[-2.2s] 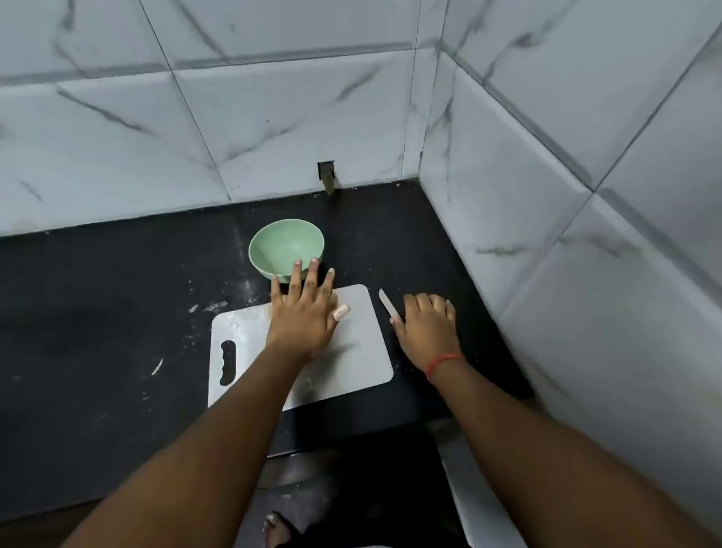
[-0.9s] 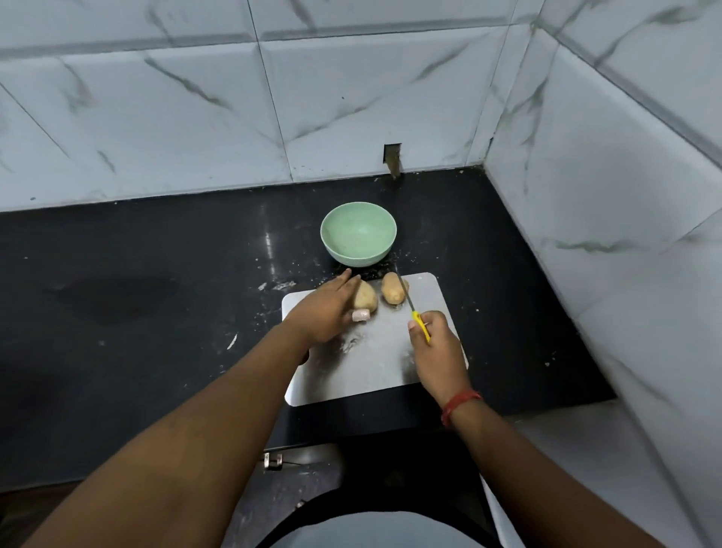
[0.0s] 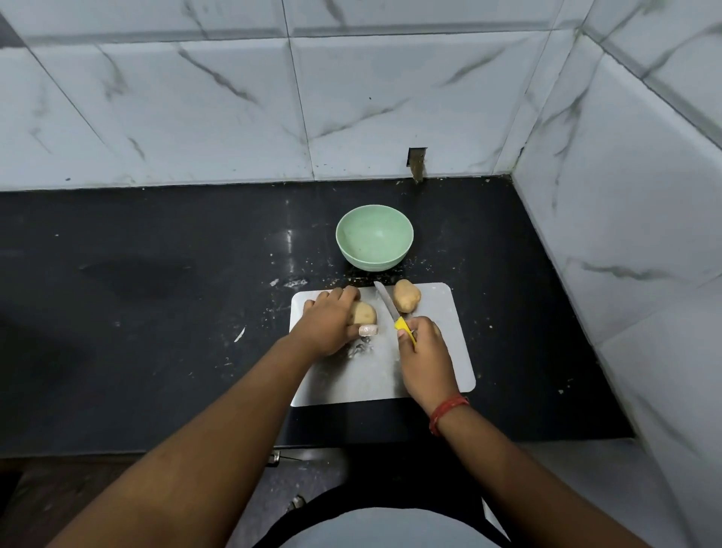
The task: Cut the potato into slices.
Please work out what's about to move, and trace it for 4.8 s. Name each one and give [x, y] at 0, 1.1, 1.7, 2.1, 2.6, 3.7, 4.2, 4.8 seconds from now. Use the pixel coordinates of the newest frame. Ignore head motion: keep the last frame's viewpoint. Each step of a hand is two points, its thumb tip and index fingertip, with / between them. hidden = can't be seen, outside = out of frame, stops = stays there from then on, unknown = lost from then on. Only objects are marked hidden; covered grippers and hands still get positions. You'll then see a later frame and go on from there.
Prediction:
yellow-handled knife: [397, 319] [375, 326] [372, 319] [381, 344] [371, 328] stops
left hand: [365, 328]/[356, 299] [350, 320]/[347, 305] [352, 317]/[346, 303] [348, 319]/[344, 303] [346, 310]/[348, 302] stops
right hand: [402, 329]/[403, 329] [373, 345]/[379, 347] [371, 341]/[377, 338] [392, 372]/[393, 367] [370, 345]/[379, 351] [373, 346]/[376, 348] stops

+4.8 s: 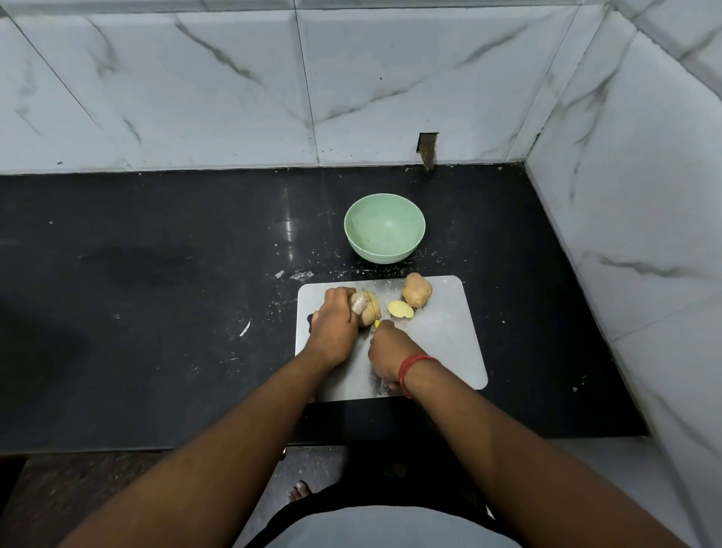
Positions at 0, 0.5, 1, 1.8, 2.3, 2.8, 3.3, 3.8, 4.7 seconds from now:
yellow-handled knife: [376, 320] [388, 344] [380, 324] [376, 322] [373, 318] [368, 307] [372, 312] [374, 320] [383, 329]
right hand: [383, 346]/[381, 339] [395, 374]/[394, 369] [381, 346]/[385, 346] [385, 353]/[383, 339] [377, 348]/[378, 338] [376, 332]/[379, 329] [376, 339]/[375, 336] [378, 348]/[385, 328] [380, 348]/[386, 346]

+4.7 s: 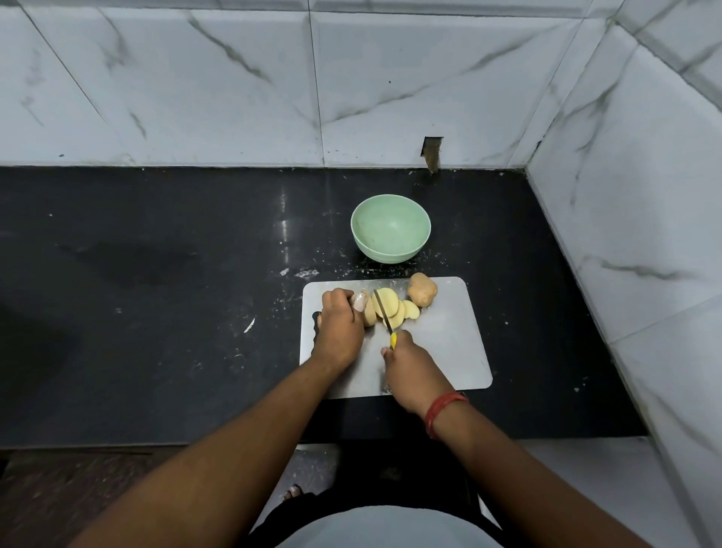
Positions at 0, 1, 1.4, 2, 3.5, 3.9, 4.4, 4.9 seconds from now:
yellow-handled knife: [389, 328] [373, 317] [374, 321] [374, 325] [372, 321] stops
right hand: [386, 346]/[392, 344] [375, 343]/[378, 331] [372, 345]/[373, 336] [369, 349]/[369, 342] [372, 342]/[376, 341] [375, 346]/[376, 338] [374, 344]/[374, 340] [369, 345]/[367, 342]

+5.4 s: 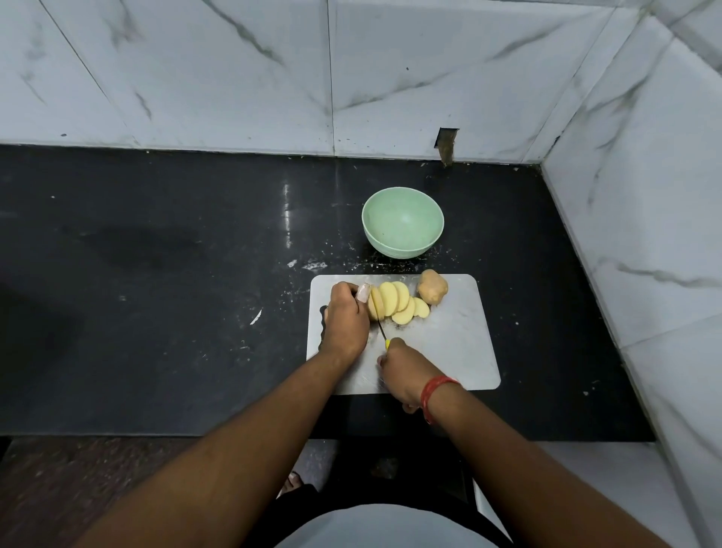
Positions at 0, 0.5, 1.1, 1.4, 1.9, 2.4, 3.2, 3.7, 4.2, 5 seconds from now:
yellow-handled knife: [384, 334] [393, 344] [381, 330] [381, 330] [383, 329] [379, 315] [378, 315] [375, 305] [379, 331] [375, 333]
large potato: [371, 305] [370, 303] [368, 319] [367, 319] [368, 336] [364, 333] [362, 334] [361, 336] [365, 329] [367, 329]
left hand: [361, 284]/[359, 296] [359, 285]/[365, 288] [355, 300]/[353, 311] [368, 314]/[359, 301] [359, 320]/[347, 317] [358, 324]/[355, 318] [349, 307]/[352, 324] [350, 309]/[354, 318] [351, 300]/[350, 315] [348, 300]/[346, 319]
right hand: [386, 359]/[386, 356] [394, 367]/[400, 371] [381, 350]/[385, 352] [381, 349]/[380, 349] [379, 347]/[369, 342] [370, 333]/[366, 329] [364, 323]/[365, 328] [365, 316]/[367, 330] [379, 348]/[379, 349] [377, 359]/[378, 359]

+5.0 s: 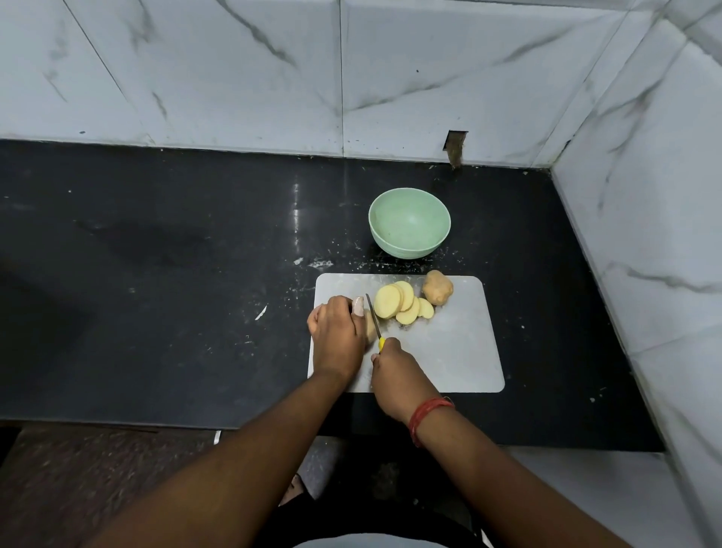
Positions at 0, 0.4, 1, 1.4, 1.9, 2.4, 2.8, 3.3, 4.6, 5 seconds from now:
yellow-handled knife: [378, 331] [377, 332] [381, 338] [391, 366] [381, 340] [376, 341] [377, 338] [374, 332] [376, 338] [376, 342]
right hand: [379, 357]/[381, 358] [380, 361]/[381, 354] [387, 372]/[386, 362] [398, 400]/[400, 396] [383, 362]/[387, 358] [383, 372]/[388, 352] [382, 369]/[386, 356] [380, 369]/[378, 357] stops

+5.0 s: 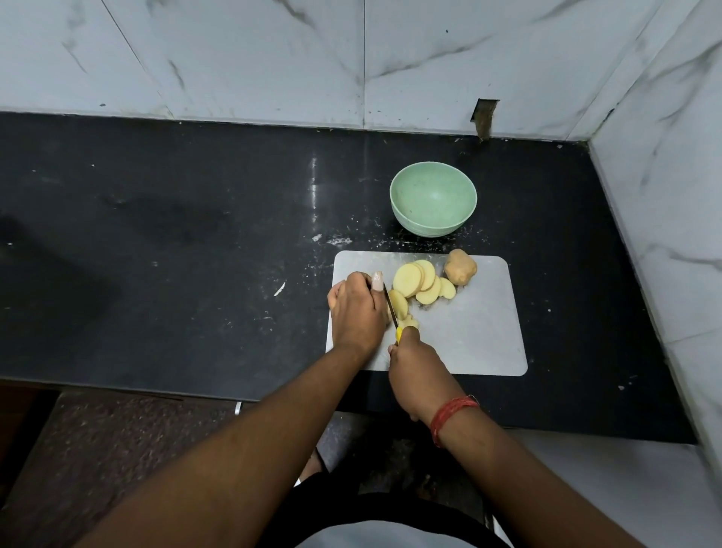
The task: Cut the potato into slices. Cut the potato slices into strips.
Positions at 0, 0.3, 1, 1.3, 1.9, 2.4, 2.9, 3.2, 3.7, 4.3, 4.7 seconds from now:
yellow-handled knife: [395, 321] [392, 317] [390, 312] [391, 315] [391, 316] [391, 322] [406, 340] [397, 310] [418, 281] [462, 312] [482, 308]
large potato: [388, 312] [387, 310] [387, 305] [387, 305] [386, 303] [385, 306] [383, 310] [384, 307] [388, 300] [450, 319] [451, 329]
left hand: [372, 273]/[370, 293] [370, 271]/[369, 292] [367, 272]/[368, 291] [367, 272]/[368, 291] [367, 273]/[368, 290] [365, 274]/[367, 290] [366, 274]/[373, 288] [370, 273]/[370, 293] [361, 265]/[373, 291] [437, 328]/[433, 320] [434, 345]/[437, 330]
right hand: [398, 349]/[401, 341] [397, 349]/[400, 333] [399, 347]/[397, 333] [397, 349]/[397, 336] [399, 348]/[397, 333] [396, 354]/[399, 341] [410, 366]/[413, 366] [392, 332]/[402, 327] [403, 301]/[405, 299] [452, 329]/[469, 328] [466, 326]/[471, 324]

